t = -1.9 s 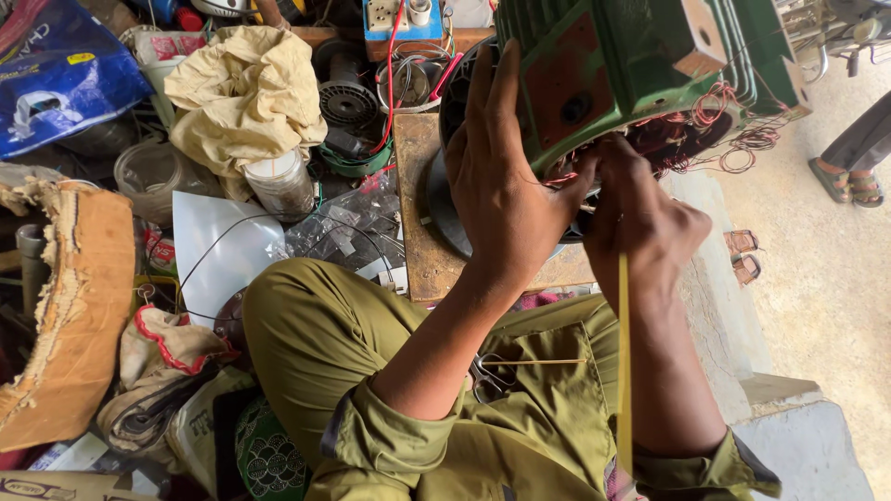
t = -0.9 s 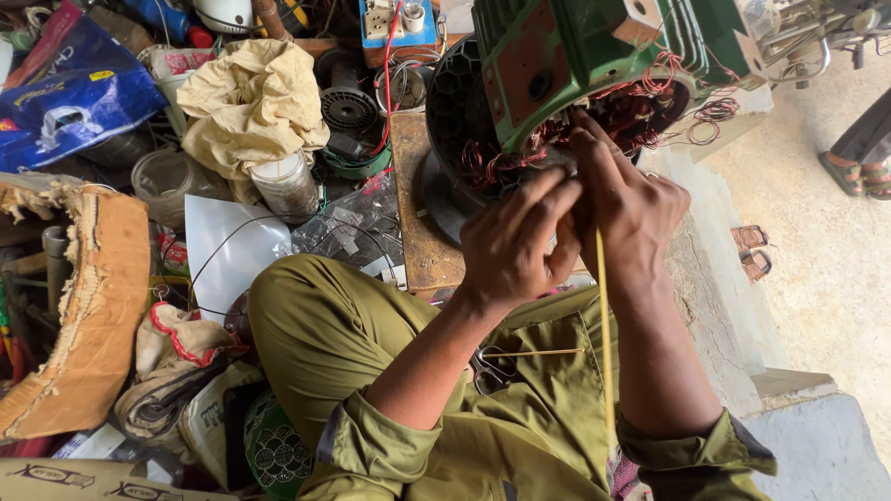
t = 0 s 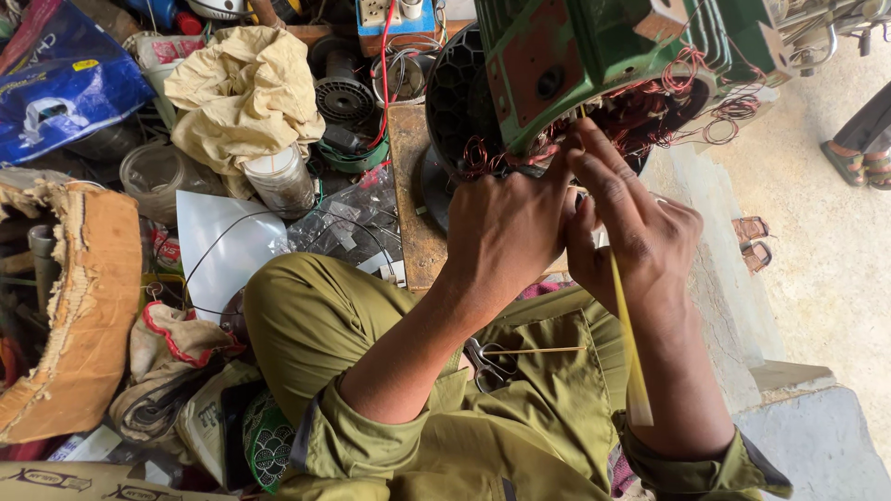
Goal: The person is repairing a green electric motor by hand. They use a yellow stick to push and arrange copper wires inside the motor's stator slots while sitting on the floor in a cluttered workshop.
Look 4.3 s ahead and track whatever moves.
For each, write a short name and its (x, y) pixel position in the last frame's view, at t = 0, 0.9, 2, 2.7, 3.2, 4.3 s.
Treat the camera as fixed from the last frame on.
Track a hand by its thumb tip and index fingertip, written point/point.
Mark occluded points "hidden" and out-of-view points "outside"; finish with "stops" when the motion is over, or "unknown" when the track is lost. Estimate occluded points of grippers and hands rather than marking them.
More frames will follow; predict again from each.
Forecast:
long thin yellow stick: (621, 299) (622, 230) (642, 211) (615, 256) (627, 221) (683, 285)
left hand: (572, 187)/(576, 126) (543, 178)/(561, 118) (561, 166)/(559, 116) (558, 173)/(573, 102) (555, 161)/(569, 110) (539, 173)/(560, 105)
right hand: (604, 203)/(589, 169) (590, 106)/(580, 83) (598, 89)/(586, 61) (603, 145)/(591, 121) (605, 118)/(594, 90) (619, 168)/(602, 139)

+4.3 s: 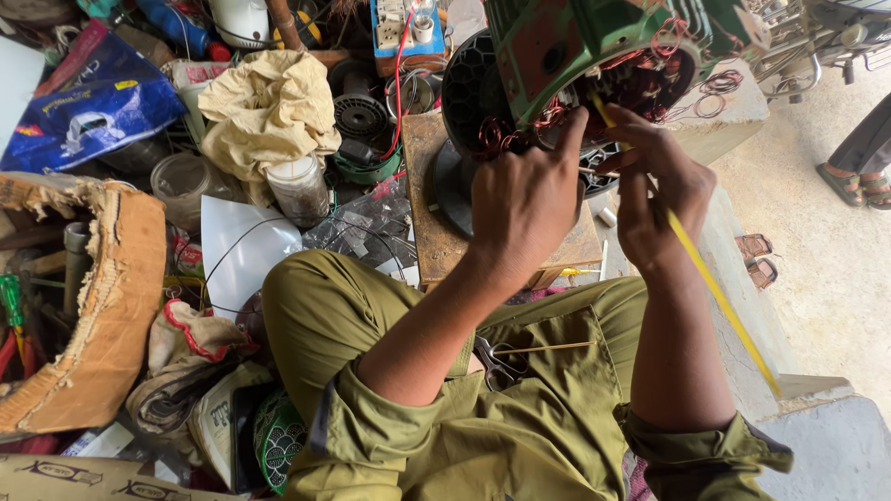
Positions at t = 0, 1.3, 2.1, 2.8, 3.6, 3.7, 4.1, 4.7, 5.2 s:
green electric motor with copper windings: (610, 49) (610, 49) (610, 49) (610, 49) (610, 49) (610, 49) (610, 49) (607, 69) (611, 64)
long thin yellow stick: (692, 250) (681, 298) (642, 285) (568, 292) (568, 295) (562, 291) (605, 275) (672, 332) (696, 354)
left hand: (556, 166)/(573, 106) (576, 183)/(581, 125) (577, 190)/(582, 137) (575, 196)/(577, 168) (567, 197)/(570, 158) (561, 197)/(564, 174) (557, 210)/(571, 153) (545, 91)/outside (579, 80)/(565, 5)
right hand: (629, 154)/(613, 129) (612, 161)/(611, 130) (597, 154)/(606, 143) (592, 164)/(595, 147) (579, 188)/(589, 153) (577, 178)/(583, 145) (580, 151)/(581, 141) (648, 274)/(655, 273) (674, 297)/(676, 300)

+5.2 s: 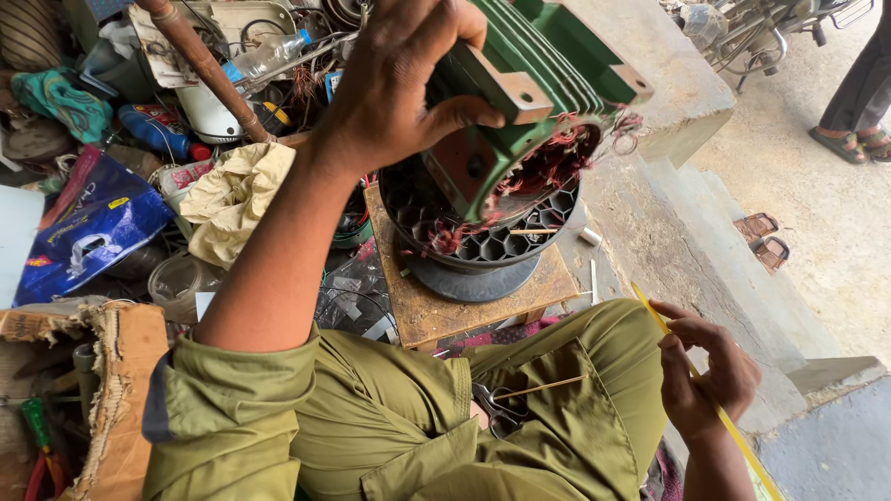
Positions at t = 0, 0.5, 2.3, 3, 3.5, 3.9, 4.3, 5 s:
green electric motor with copper windings: (522, 104) (529, 100) (505, 83) (500, 92) (493, 102) (492, 102) (495, 91) (495, 91)
long thin yellow stick: (707, 392) (703, 389) (628, 202) (633, 245) (611, 339) (565, 327) (546, 324) (551, 321)
left hand: (490, 128)/(457, 54) (552, 119)/(479, 62) unknown
right hand: (669, 327)/(673, 329) (661, 321)/(668, 323) (635, 42)/(613, 12) (636, 122)/(638, 101) (529, 200)/(526, 184) (518, 191)/(513, 160) (521, 181)/(524, 158) (537, 189)/(552, 178)

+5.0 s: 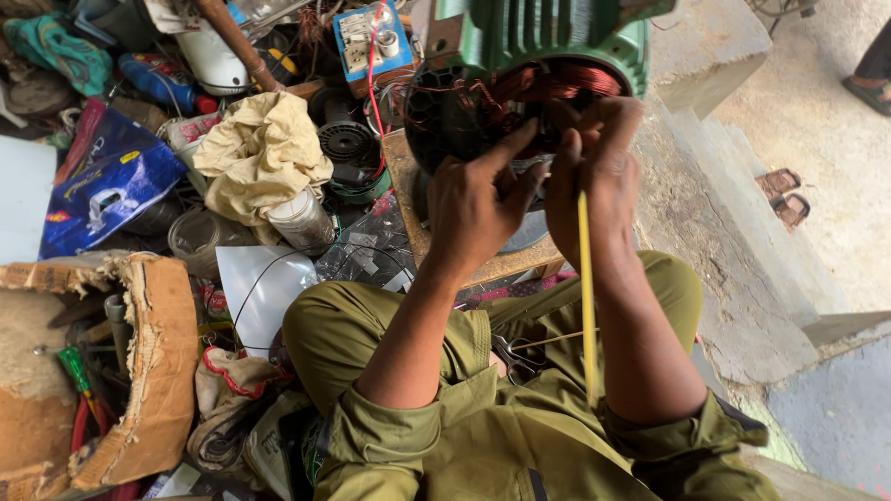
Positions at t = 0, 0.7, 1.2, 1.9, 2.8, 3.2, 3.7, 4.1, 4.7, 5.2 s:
long thin yellow stick: (586, 271) (599, 264) (645, 233) (591, 262) (584, 257) (602, 289) (614, 299) (602, 255) (571, 264) (556, 288)
left hand: (543, 169)/(532, 124) (568, 161)/(549, 123) (573, 167)/(558, 120) (549, 171)/(534, 118) (548, 177)/(532, 136) (547, 181)/(525, 152) (543, 174)/(509, 119) (537, 198)/(512, 115) (535, 201)/(518, 136) (531, 187)/(516, 150)
right hand: (577, 136)/(594, 123) (568, 114)/(559, 107) (577, 100)/(582, 104) (537, 121)/(533, 109) (537, 121)/(528, 125) (535, 157)/(525, 155) (550, 187)/(537, 175) (529, 124)/(528, 123) (529, 145)/(509, 128) (519, 162)/(501, 140)

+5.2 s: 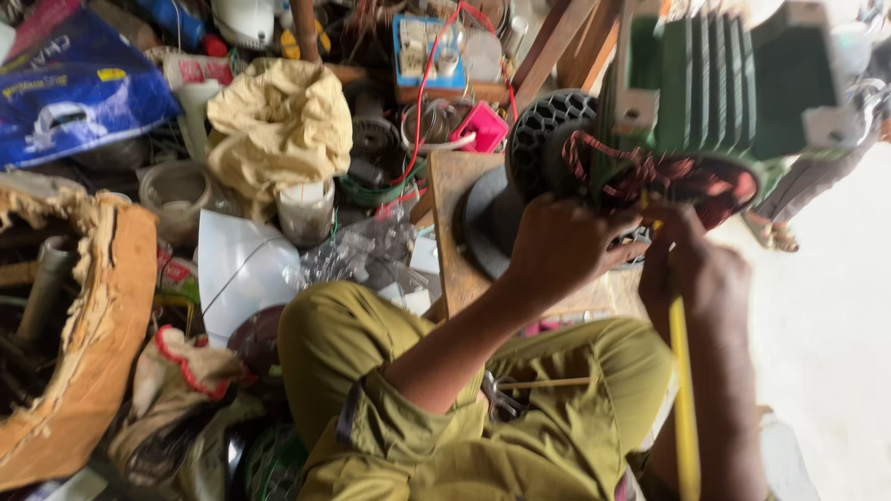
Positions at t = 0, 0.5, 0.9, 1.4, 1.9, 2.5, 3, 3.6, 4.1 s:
long thin yellow stick: (679, 355) (711, 359) (632, 355) (633, 362) (623, 363) (629, 355) (734, 391) (639, 303) (697, 358)
left hand: (638, 254)/(633, 217) (640, 261)/(638, 215) (632, 249)/(630, 214) (665, 185)/(619, 123) (648, 183)/(600, 114) (655, 173)/(618, 123) (649, 182)/(611, 117) (664, 187)/(607, 113) (666, 200)/(608, 105)
right hand: (660, 234)/(649, 210) (672, 229)/(665, 205) (642, 247)/(653, 203) (640, 253)/(646, 218) (637, 251)/(641, 262) (638, 258)/(646, 234) (696, 256)/(699, 247) (656, 212)/(678, 184) (679, 236)/(674, 206)

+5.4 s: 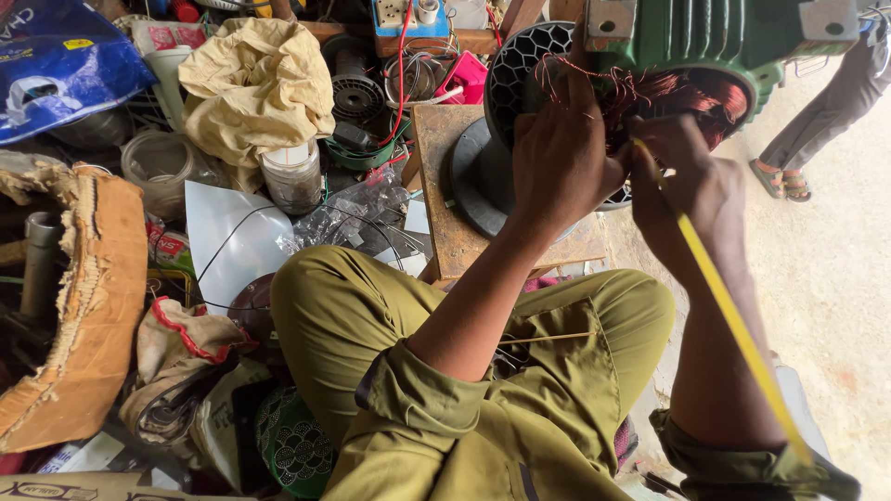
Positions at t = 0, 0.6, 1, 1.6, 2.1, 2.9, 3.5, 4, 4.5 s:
long thin yellow stick: (721, 295) (610, 306) (634, 310) (735, 304) (718, 308) (763, 287) (683, 292) (653, 288) (712, 314)
left hand: (629, 143)/(574, 34) (607, 216)/(615, 153) (610, 215)/(617, 150) (628, 223)/(621, 145) (631, 221)/(626, 140) (633, 225)/(633, 141) (629, 215)/(637, 150) (628, 214)/(639, 146) (632, 220)/(636, 164)
right hand: (639, 149)/(642, 135) (632, 165)/(637, 148) (641, 171)/(636, 172) (673, 172)/(683, 169) (660, 160)/(662, 165) (671, 180)/(678, 182) (654, 139)/(656, 140) (650, 140)/(655, 142) (666, 172)/(661, 154)

